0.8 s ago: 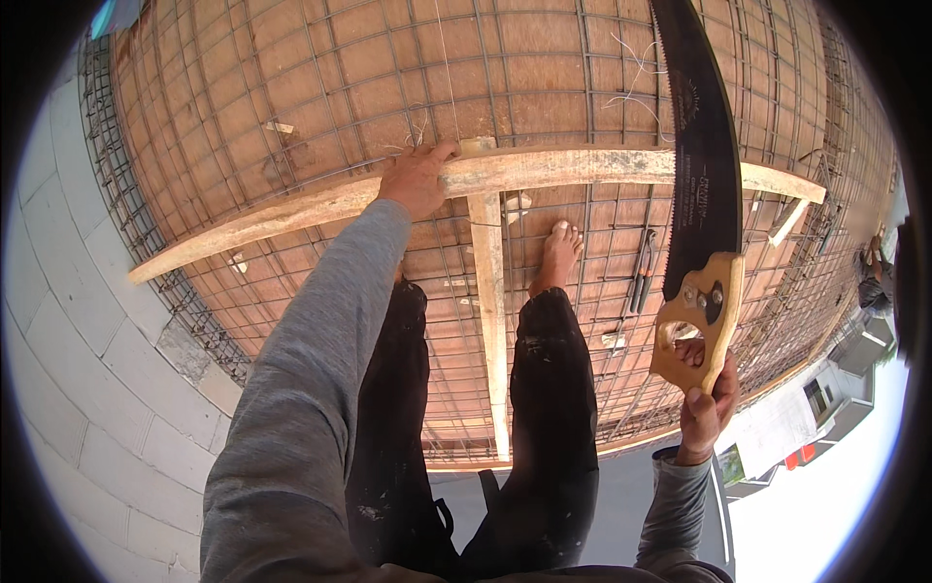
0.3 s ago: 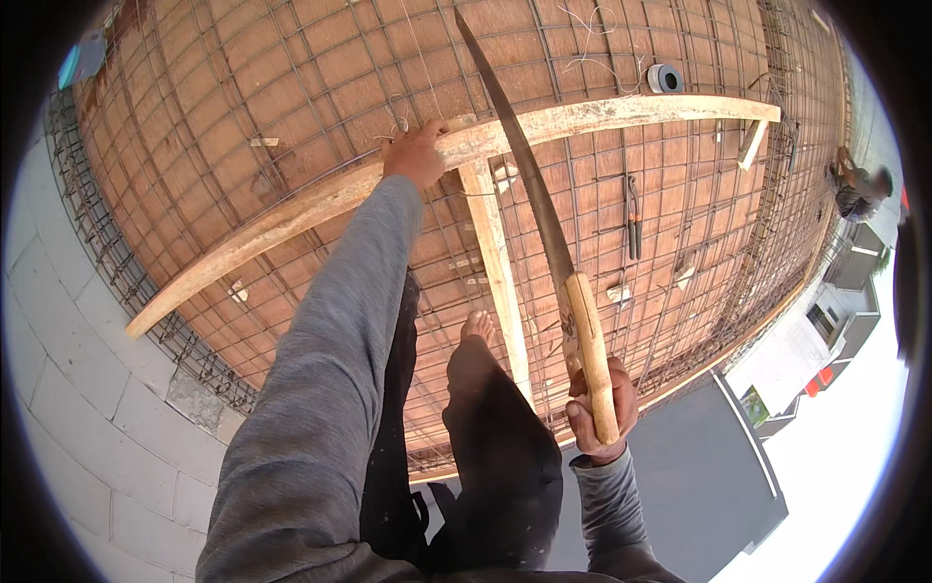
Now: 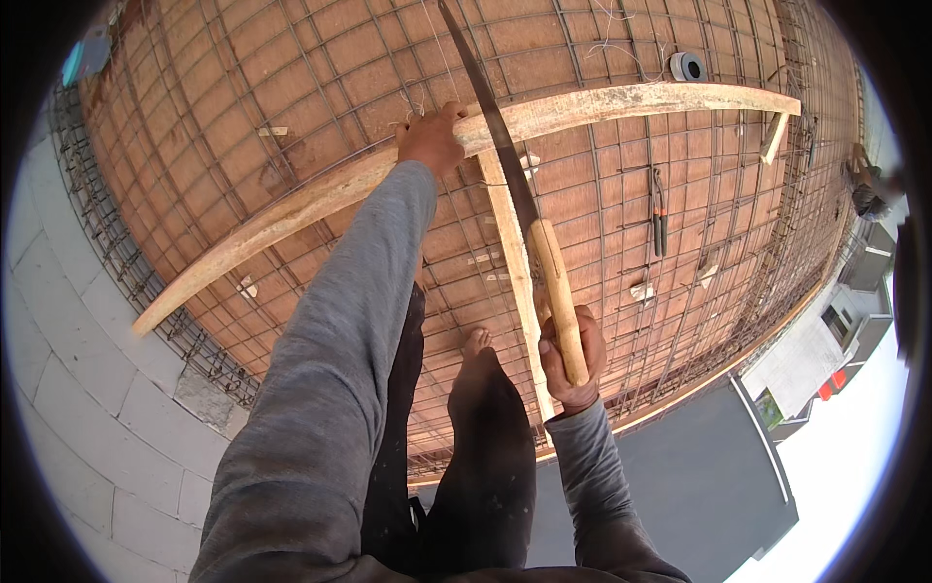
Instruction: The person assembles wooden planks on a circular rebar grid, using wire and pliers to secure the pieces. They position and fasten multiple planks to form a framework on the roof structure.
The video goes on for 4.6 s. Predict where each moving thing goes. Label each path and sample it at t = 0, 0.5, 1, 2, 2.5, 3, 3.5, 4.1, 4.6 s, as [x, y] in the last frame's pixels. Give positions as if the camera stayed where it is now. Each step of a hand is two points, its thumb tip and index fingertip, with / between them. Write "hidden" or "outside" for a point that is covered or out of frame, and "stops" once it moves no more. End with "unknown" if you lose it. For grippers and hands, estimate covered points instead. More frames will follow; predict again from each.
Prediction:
hand saw with wooden handle: [526, 204] [504, 190] [497, 181] [496, 168] [498, 179] [491, 159] [496, 158] [553, 288] [557, 241]
long wooden plank: [473, 134] [466, 124] [468, 117] [470, 111] [465, 114] [464, 116] [462, 116] [489, 151] [497, 172]
left hand: [450, 149]/[460, 117] [448, 138]/[448, 101] [458, 102]/[437, 115] [455, 99]/[429, 112] [457, 98]/[435, 112] [449, 135]/[430, 94] [436, 155]/[422, 105] [466, 188]/[453, 142] [473, 206]/[459, 162]
right hand: [540, 339]/[556, 323] [524, 306]/[532, 293] [518, 293]/[526, 284] [518, 282]/[526, 263] [519, 290]/[524, 278] [514, 274]/[519, 266] [519, 282]/[522, 275] [558, 371]/[561, 365] [555, 335]/[559, 332]

